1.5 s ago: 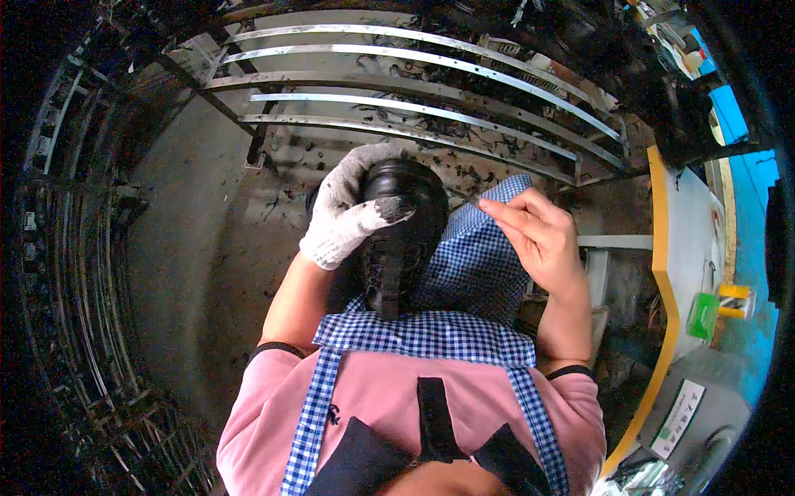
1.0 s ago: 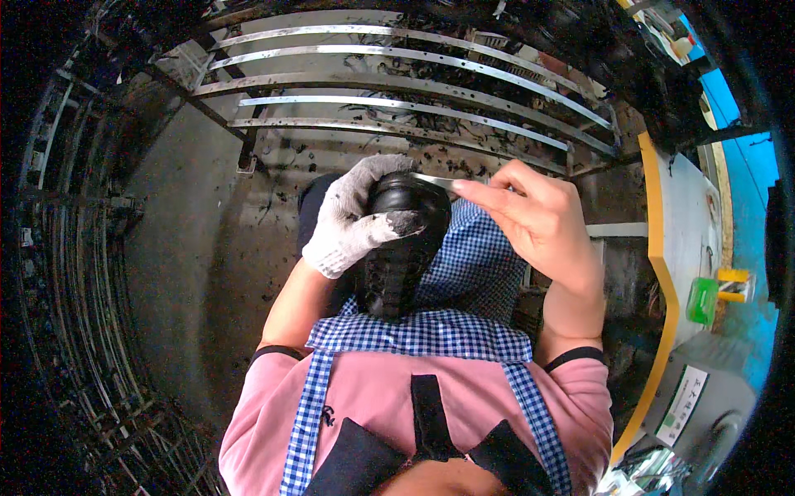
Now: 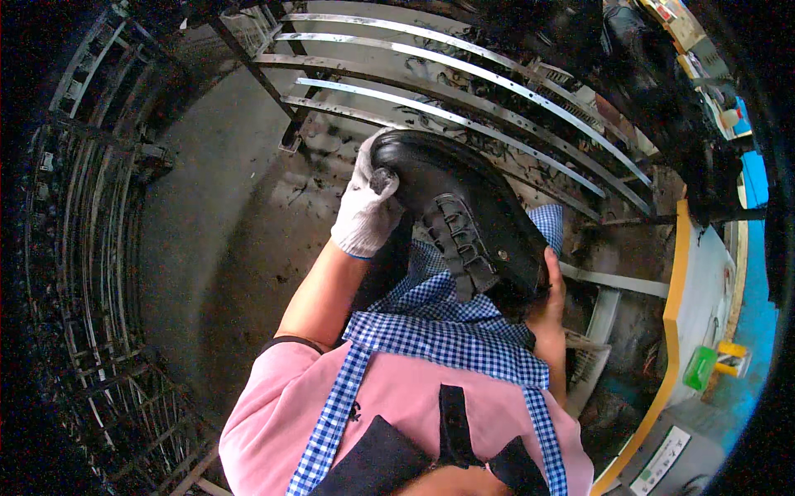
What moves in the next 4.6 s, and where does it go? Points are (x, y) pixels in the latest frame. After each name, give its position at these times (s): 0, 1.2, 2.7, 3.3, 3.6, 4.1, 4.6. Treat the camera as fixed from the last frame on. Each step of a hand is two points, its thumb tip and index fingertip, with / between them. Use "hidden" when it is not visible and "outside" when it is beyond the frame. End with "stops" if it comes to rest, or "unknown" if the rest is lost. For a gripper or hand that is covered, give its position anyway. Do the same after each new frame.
black leather shoe: (462, 217) (463, 229) (509, 197) (553, 246) (510, 202) (536, 211) hidden
left hand: (402, 179)/(390, 132) (369, 172)/(385, 150) (310, 289)/(296, 283) (455, 215)/(461, 195) (400, 126)/(426, 117) (467, 249)/(489, 182) (484, 199)/(497, 173)
right hand: (518, 283)/(543, 250) (513, 299)/(544, 265) (534, 290)/(532, 269) (551, 296)/(553, 272) (560, 277)/(553, 254) (529, 261)/(547, 236) unknown

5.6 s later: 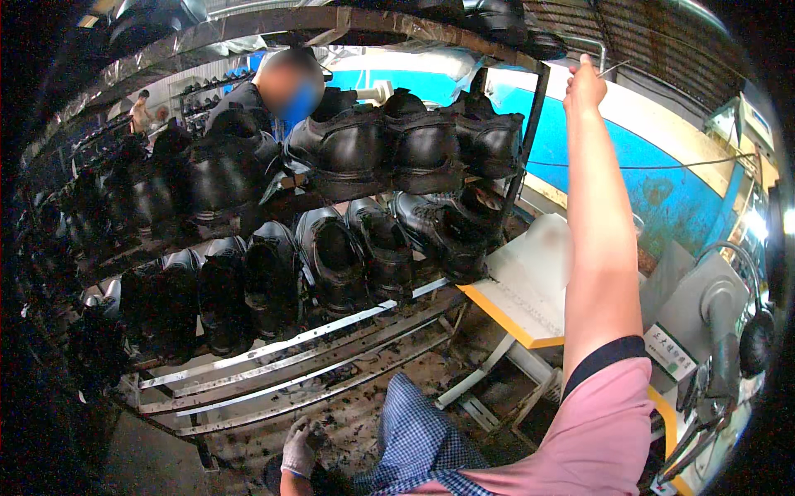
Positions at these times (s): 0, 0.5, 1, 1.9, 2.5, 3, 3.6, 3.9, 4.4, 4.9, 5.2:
black leather shoe: (494, 20) (500, 11) (530, 203) (358, 433) (360, 431) (365, 419) (375, 408) (576, 188) (500, 7) hidden hidden
left hand: (305, 427)/(304, 419) (315, 424)/(314, 417) (317, 431)/(324, 415) (309, 449)/(274, 422) (280, 438)/(277, 420) (306, 447)/(305, 434) (284, 428)/(295, 411) (284, 428)/(295, 418) (296, 425)/(300, 423) (298, 424)/(301, 419) (303, 423)/(305, 417)
right hand: (584, 54)/(575, 57) (481, 9)/(514, 16) (612, 300)/(610, 266) (421, 432)/(420, 407) (415, 448)/(415, 396) (393, 430)/(397, 390) (423, 426)/(422, 371) (610, 299)/(613, 281) (508, 14)/(526, 29) outside outside/(458, 14)

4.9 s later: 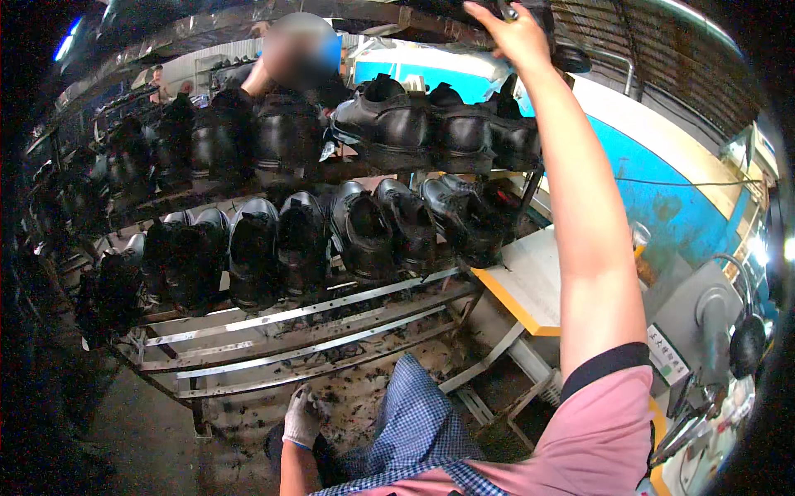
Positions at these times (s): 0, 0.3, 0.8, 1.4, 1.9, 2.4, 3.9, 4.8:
black leather shoe: (522, 17) (528, 24) (596, 86) (370, 373) (360, 377) (359, 386) (355, 398) (352, 396)
left hand: (304, 390)/(308, 386) (309, 390)/(312, 385) (312, 393)/(316, 388) (289, 391)/(290, 363) (318, 391)/(284, 353) (305, 403)/(277, 363) (352, 402)/(355, 385) (351, 397)/(350, 378)
right hand: (474, 10)/(517, 9) (466, 8)/(502, 25) (640, 171)/(647, 155) (438, 386)/(431, 354) (422, 399)/(419, 364) (437, 379)/(430, 352) (379, 393)/(372, 368) (380, 402)/(371, 356)

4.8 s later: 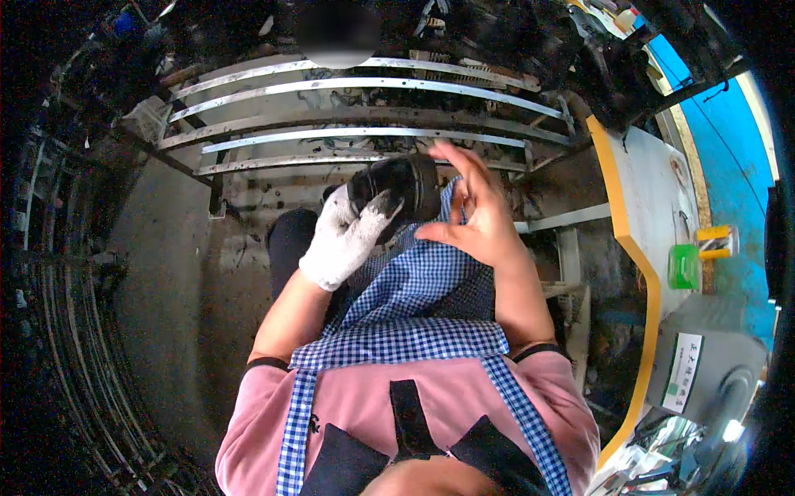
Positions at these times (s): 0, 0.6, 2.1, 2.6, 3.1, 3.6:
black leather shoe: (395, 196) (451, 157) (411, 189) (413, 179) (414, 197) hidden
left hand: (393, 197)/(402, 171) (335, 200)/(348, 179) (338, 190)/(316, 143) (309, 160)/(315, 150) (297, 170)/(317, 145) (332, 177)/(335, 170)
right hand: (426, 218)/(443, 152) (540, 150)/(536, 144) (506, 208)/(479, 206) (499, 217)/(488, 203) (480, 255)/(489, 202) unknown

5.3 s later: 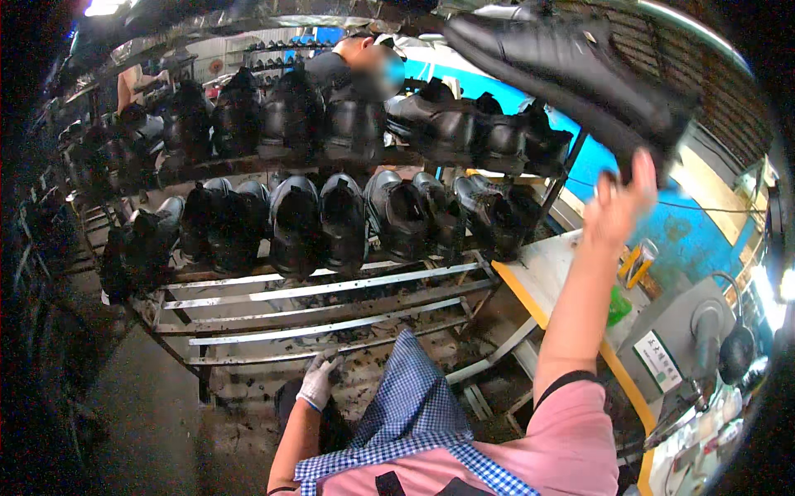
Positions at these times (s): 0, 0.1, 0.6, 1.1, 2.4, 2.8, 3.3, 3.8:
black leather shoe: (578, 81) (549, 159) (354, 364) (354, 365) (316, 355) (309, 358) (308, 360) (315, 367)
left hand: (337, 361)/(336, 353) (334, 359)/(332, 349) (345, 360)/(346, 346) (367, 378)/(366, 354) (348, 368)/(336, 349) (346, 372)/(335, 355) (343, 371)/(328, 352) (353, 373)/(343, 355)
right hand: (631, 163)/(636, 148) (629, 240)/(620, 208) (378, 382)/(366, 328) (383, 358)/(381, 346) (385, 363)/(368, 346) (379, 367)/(361, 346) (375, 371)/(358, 347) (374, 357)/(358, 338)

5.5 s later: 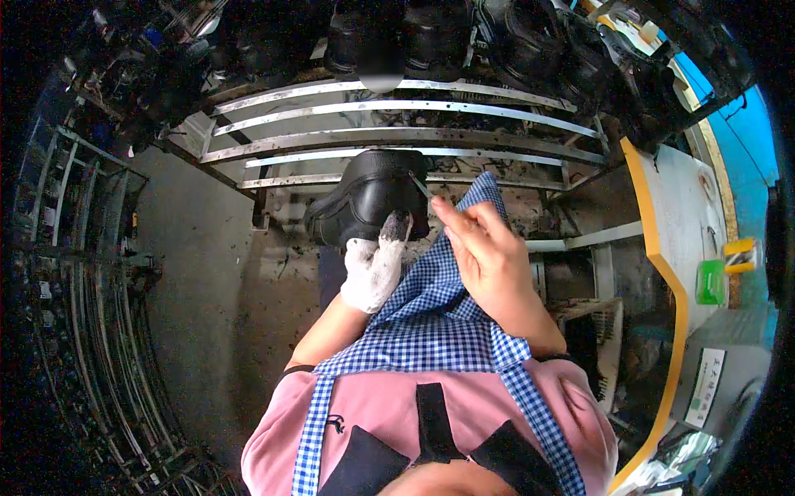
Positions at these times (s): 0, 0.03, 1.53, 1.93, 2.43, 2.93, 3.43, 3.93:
black leather shoe: (373, 198) (371, 198) (396, 204) (419, 189) (429, 233) (422, 223) (398, 229) (397, 267)
small metal trimming knife: (422, 187) (421, 187) hidden hidden hidden hidden hidden (416, 227)
left hand: (400, 228)/(396, 202) (400, 228)/(395, 202) (446, 275)/(452, 257) (402, 291)/(413, 273) (368, 229)/(354, 167) (345, 165)/(343, 144) (353, 191)/(336, 161) (404, 250)/(393, 199)
right hand: (452, 232)/(439, 204) (452, 232)/(438, 203) (472, 243)/(461, 205) (486, 235)/(473, 221) (496, 304)/(483, 296) (461, 266)/(452, 303) (470, 242)/(457, 248) (460, 240)/(434, 226)

